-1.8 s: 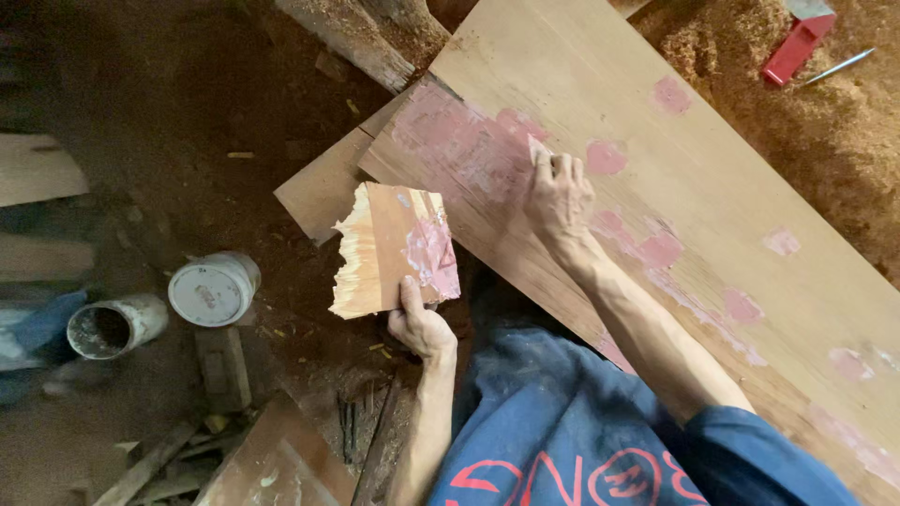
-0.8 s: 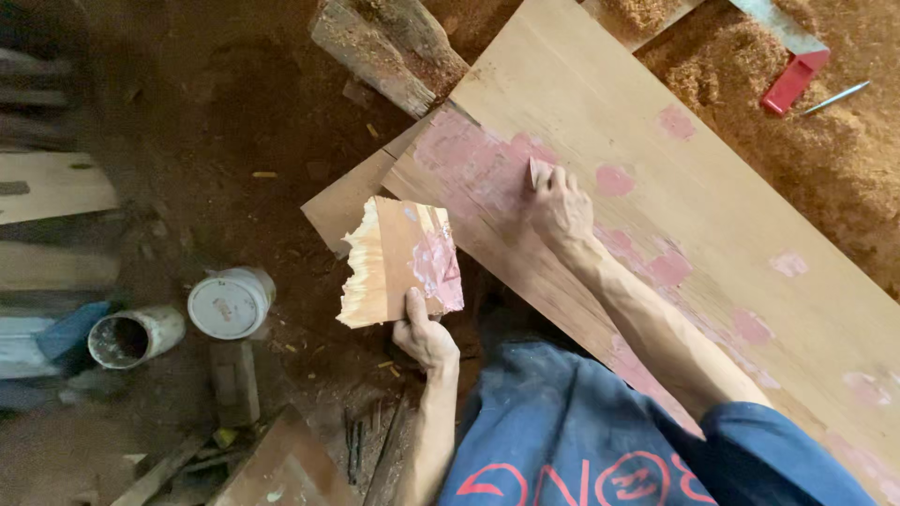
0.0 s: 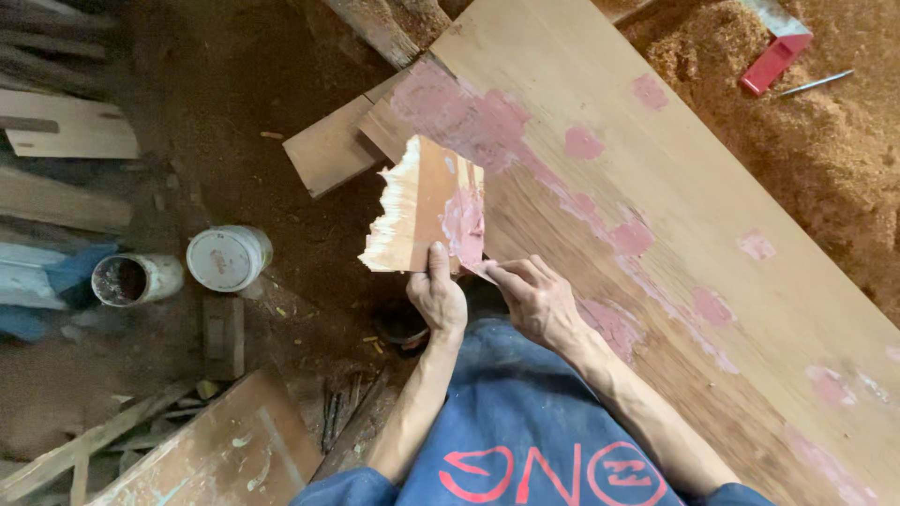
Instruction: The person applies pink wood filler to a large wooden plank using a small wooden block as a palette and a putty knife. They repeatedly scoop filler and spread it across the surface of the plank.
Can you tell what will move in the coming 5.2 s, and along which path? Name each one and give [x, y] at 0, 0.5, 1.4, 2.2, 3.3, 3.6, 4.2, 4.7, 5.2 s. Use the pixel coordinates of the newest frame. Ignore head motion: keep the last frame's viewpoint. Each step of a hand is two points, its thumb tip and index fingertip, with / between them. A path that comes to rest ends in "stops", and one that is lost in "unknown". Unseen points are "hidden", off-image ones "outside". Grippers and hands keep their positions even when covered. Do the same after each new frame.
broken wooden palette with pink filler: [427, 209] [397, 210] [373, 140] [373, 135] [368, 128] [348, 170] [369, 135] [679, 256] [888, 423]
small putty scraper: [480, 268] [561, 165] [521, 155] [532, 159] [522, 174] [482, 170] [524, 211] [724, 333] outside
left hand: [433, 245]/[433, 235] [402, 240]/[401, 230] [369, 166]/[373, 165] [366, 159]/[373, 159] [366, 161]/[365, 156] [342, 194]/[345, 192] [369, 155]/[368, 148] [652, 257]/[662, 247] [846, 423]/[852, 424]
right hand: [499, 280]/[492, 265] [561, 191]/[566, 168] [520, 167]/[525, 132] [533, 184]/[534, 151] [521, 191]/[530, 171] [491, 185]/[489, 157] [523, 232]/[521, 207] [696, 362]/[735, 347] outside

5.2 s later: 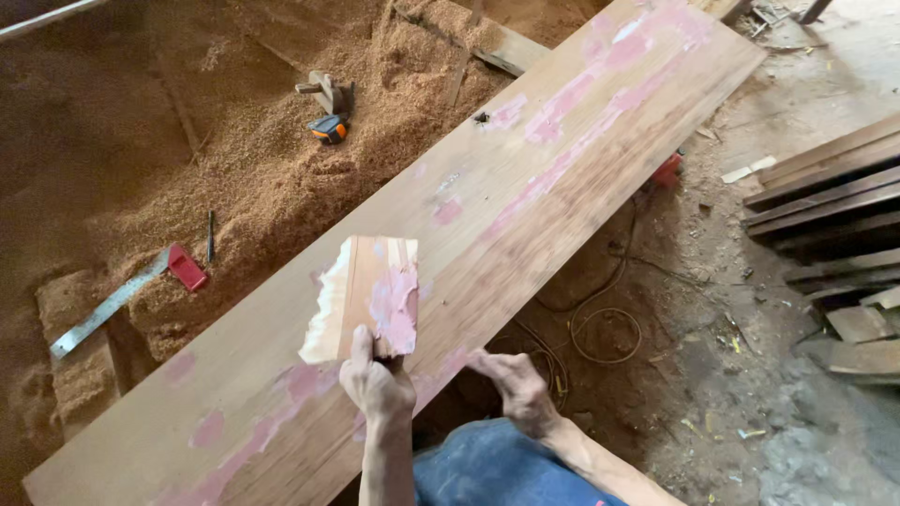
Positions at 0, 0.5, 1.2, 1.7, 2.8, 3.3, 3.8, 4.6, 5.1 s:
broken wooden palette with pink filler: [364, 298] [476, 240] [463, 193] [469, 169] [465, 197] stops
small putty scraper: [471, 360] [593, 283] [558, 199] [534, 156] [516, 140] [490, 141] [480, 137] [505, 137] [493, 157]
left hand: [361, 331]/[371, 317] [472, 260]/[481, 259] [469, 207]/[475, 208] [483, 181]/[499, 188] [483, 202]/[505, 214] [477, 204]/[494, 210] stops
right hand: [494, 372]/[479, 357] [610, 281]/[599, 286] [568, 199]/[568, 202] [542, 155]/[539, 152] [525, 143]/[518, 137] [503, 152]/[491, 146] [494, 147]/[482, 141] [512, 139]/[501, 139] [495, 151]/[490, 152]

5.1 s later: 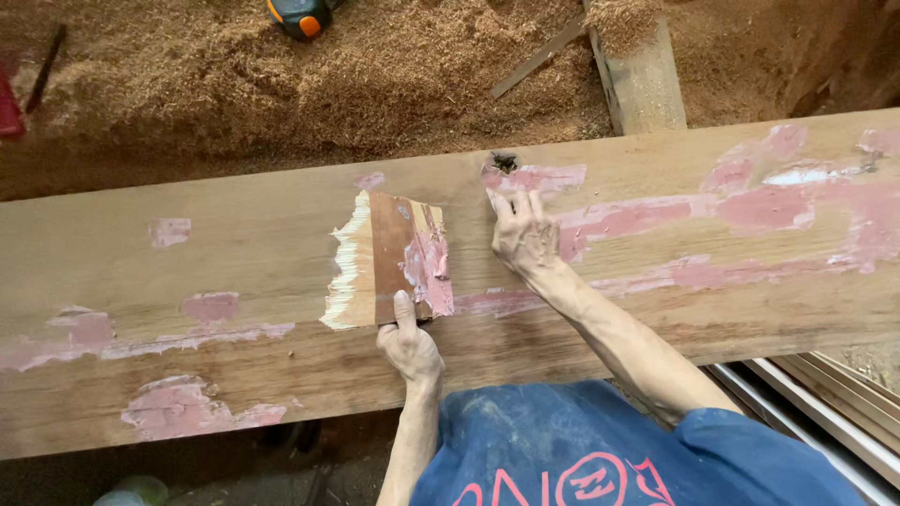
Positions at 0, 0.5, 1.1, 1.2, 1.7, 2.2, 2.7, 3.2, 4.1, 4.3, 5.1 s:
broken wooden palette with pink filler: [388, 260] [382, 270] [384, 277] [396, 270] [334, 357] [342, 354] [310, 348] [303, 336] [234, 371] [236, 369] [251, 416]
small putty scraper: [499, 198] [509, 169] [490, 171] [492, 174] [526, 221] [438, 230] [436, 282] [356, 346] [357, 265] [364, 272] [394, 326]
left hand: [397, 291]/[420, 300] [391, 301]/[410, 299] [398, 308]/[415, 303] [404, 308]/[418, 303] [348, 381]/[367, 370] [351, 384]/[365, 366] [321, 376]/[343, 355] [317, 372]/[342, 355] [249, 400]/[276, 381] [247, 397]/[272, 376] [262, 442]/[278, 417]
right hand: [506, 194]/[503, 185] [511, 184]/[507, 171] [495, 188]/[486, 177] [494, 205]/[485, 186] [536, 232]/[519, 214] [445, 257]/[432, 229] [452, 294]/[429, 278] [381, 353]/[359, 346] [381, 285]/[353, 268] [377, 285]/[352, 271] [403, 323]/[396, 311]

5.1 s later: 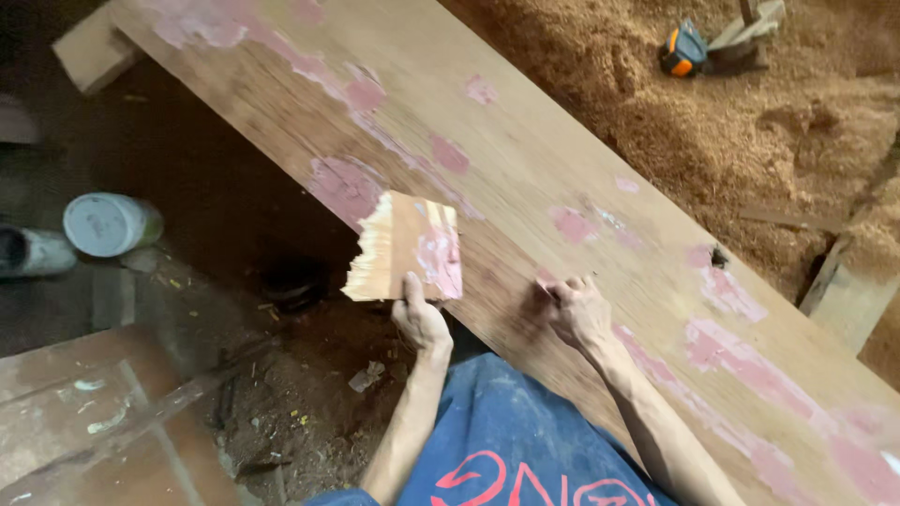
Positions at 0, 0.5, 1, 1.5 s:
broken wooden palette with pink filler: [406, 250] [485, 231] [540, 193] [609, 296]
small putty scraper: [546, 288] [558, 253] [587, 259] [634, 366]
left hand: [405, 276]/[414, 269] [477, 249]/[492, 252] [523, 209]/[531, 222] [603, 292]/[593, 308]
right hand: [556, 292]/[559, 279] [564, 278]/[567, 260] [580, 299]/[585, 278] [653, 378]/[657, 371]

